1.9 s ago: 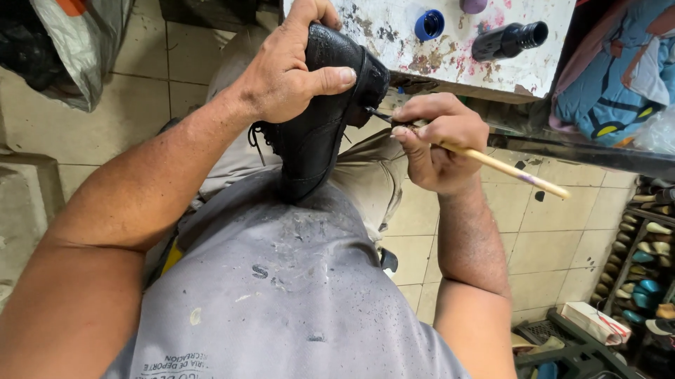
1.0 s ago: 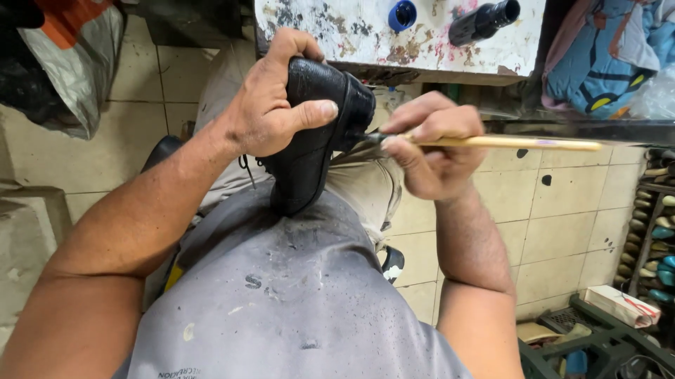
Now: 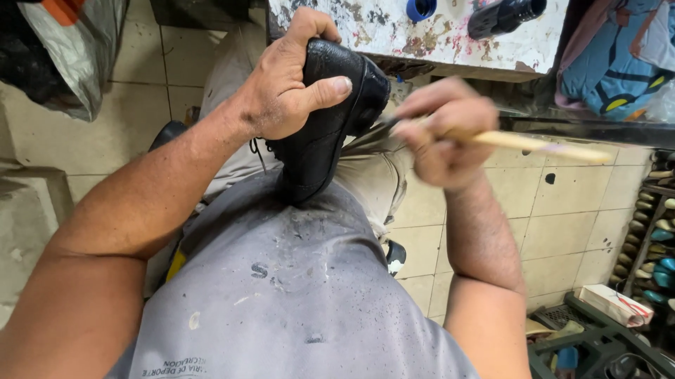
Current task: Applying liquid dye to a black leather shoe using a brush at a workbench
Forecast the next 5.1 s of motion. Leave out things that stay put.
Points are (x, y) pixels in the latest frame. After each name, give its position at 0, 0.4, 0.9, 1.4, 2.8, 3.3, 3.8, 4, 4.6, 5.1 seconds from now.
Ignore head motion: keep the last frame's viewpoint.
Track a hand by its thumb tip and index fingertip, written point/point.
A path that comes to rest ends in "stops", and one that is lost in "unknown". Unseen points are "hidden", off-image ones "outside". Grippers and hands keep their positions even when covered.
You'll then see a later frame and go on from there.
black leather lace-up shoe: (322, 124) (326, 119) (298, 113) (313, 140) (324, 161) (339, 147) (346, 157) (342, 147) (337, 149) (339, 131)
wooden-handled paintbrush: (490, 138) (533, 102) (476, 204) (490, 170) (451, 162) (480, 190) (497, 156) (488, 138) (486, 135) (520, 139)
left hand: (342, 87)/(333, 45) (336, 141)/(318, 47) (305, 155)/(289, 64) (323, 167)/(316, 126) (326, 228)/(323, 230) (333, 211)/(330, 213) (334, 177)/(337, 165) (329, 171)/(338, 163) (338, 174)/(335, 136) (348, 159)/(340, 89)
right hand: (401, 125)/(429, 133) (472, 74)/(484, 78) (391, 163)/(405, 166) (392, 154)/(402, 161) (381, 177)/(399, 177) (412, 203)/(425, 204) (416, 165)/(434, 168) (406, 159)/(425, 161) (397, 151)/(418, 153) (425, 136)/(449, 138)

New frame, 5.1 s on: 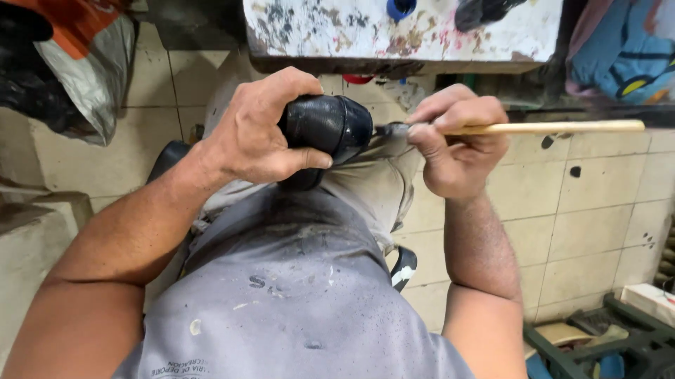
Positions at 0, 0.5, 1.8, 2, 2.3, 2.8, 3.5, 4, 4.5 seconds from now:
wooden-handled paintbrush: (506, 128) (492, 118) (445, 138) (435, 161) (443, 164) (437, 178) (420, 189) (460, 143) (511, 108)
left hand: (334, 162)/(319, 91) (342, 121)/(324, 54) (340, 118)/(323, 61) (339, 116)/(324, 60) (337, 113)/(322, 56) (335, 112)/(322, 57) (336, 112)/(323, 62) (336, 121)/(323, 68) (331, 147)/(311, 74)
right hand: (406, 133)/(431, 133) (398, 122)/(415, 127) (369, 144)/(390, 148) (372, 156)/(375, 162) (382, 156)/(390, 160) (369, 164)/(381, 169) (365, 178)/(366, 185) (392, 125)/(400, 131) (443, 85)/(460, 88)

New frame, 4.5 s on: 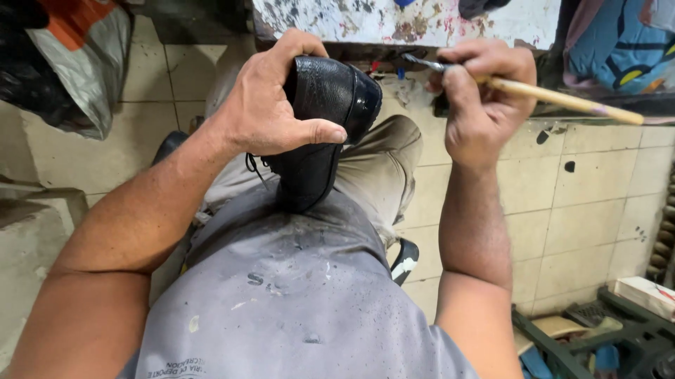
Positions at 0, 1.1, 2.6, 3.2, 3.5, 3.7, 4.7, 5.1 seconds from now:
black leather lace-up shoe: (320, 126) (263, 103) outside (297, 42) (295, 39) (293, 38) (296, 41) (297, 43)
wooden-handled paintbrush: (521, 89) (435, 140) (595, 82) (488, 61) (479, 58) (470, 48) (480, 111) (481, 50)
left hand: (339, 133)/(320, 60) (282, 71)/(230, 3) (295, 109)/(291, 117) (284, 139)/(277, 146) stops
right hand: (452, 68)/(470, 71) (360, 128)/(369, 128) (461, 94)/(468, 103) (397, 65)/(417, 66) (397, 50)/(407, 60) (387, 42)/(413, 42) (382, 114)/(400, 115) (393, 69)/(414, 70)

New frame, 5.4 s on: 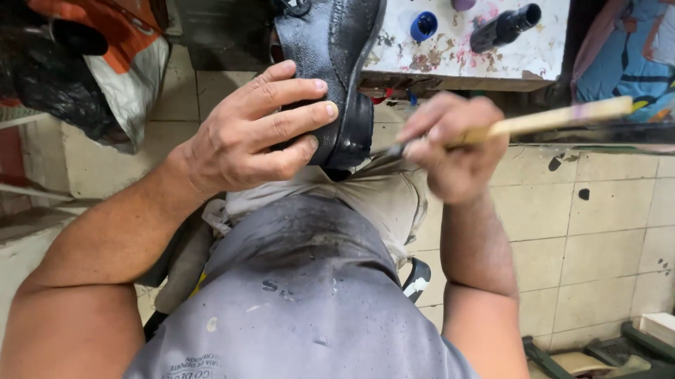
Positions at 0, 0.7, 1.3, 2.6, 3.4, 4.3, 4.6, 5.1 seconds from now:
black leather lace-up shoe: (329, 69) (342, 66) (336, 107) (301, 160) (301, 164) stops
wooden-handled paintbrush: (500, 128) outside outside (448, 122) (433, 171) (444, 167) (425, 204) (427, 223)
left hand: (315, 141)/(303, 150) (330, 123)/(322, 52) (338, 122)/(338, 37) (316, 98)/(300, 77) (319, 95)/(313, 98) (324, 91)/(307, 101) (318, 94)/(287, 103) unknown
right hand: (412, 143)/(430, 148) (515, 62)/(567, 75) (491, 51)/(517, 52) (365, 139)/(383, 141) (370, 179)/(375, 179) (371, 187)/(381, 192) (368, 212)/(373, 218) (362, 223)/(386, 233)

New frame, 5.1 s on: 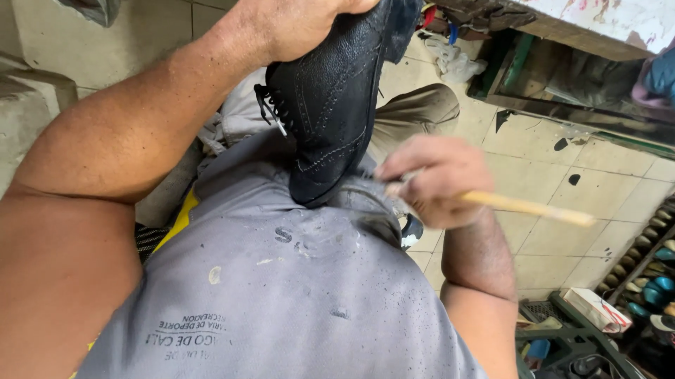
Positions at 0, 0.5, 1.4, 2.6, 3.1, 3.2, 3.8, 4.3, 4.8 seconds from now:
black leather lace-up shoe: (336, 95) (335, 96) (351, 91) (295, 95) (292, 100) (293, 102) (288, 98) (299, 107) (247, 66)
wooden-handled paintbrush: (477, 197) (498, 171) (584, 136) (453, 173) (440, 192) (450, 150) (457, 148) (437, 143) (482, 168)
right hand: (398, 180)/(420, 197) (412, 169)/(417, 182) (477, 95)/(493, 102) (373, 168)/(390, 186) (365, 180)/(382, 197) (376, 149)/(392, 170) (390, 158)/(403, 159) (397, 140)/(414, 136) (435, 153)/(454, 154)

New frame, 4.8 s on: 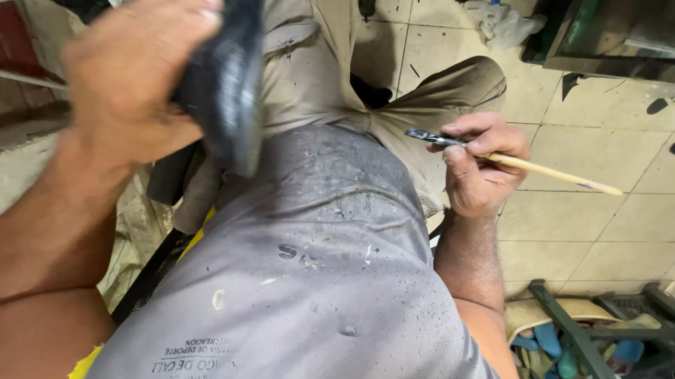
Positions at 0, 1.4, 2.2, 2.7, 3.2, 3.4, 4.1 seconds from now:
black leather lace-up shoe: (221, 79) (299, 59) (269, 9) outside outside outside outside
wooden-handled paintbrush: (513, 162) (564, 150) (618, 71) outside outside outside outside
left hand: (229, 83)/(223, 29) (268, 73)/(302, 35) (264, 29)/outside (251, 3)/outside outside outside (268, 40)/outside
right hand: (453, 147)/(477, 146) (437, 135)/(463, 139) (483, 51)/(519, 50) outside outside outside outside

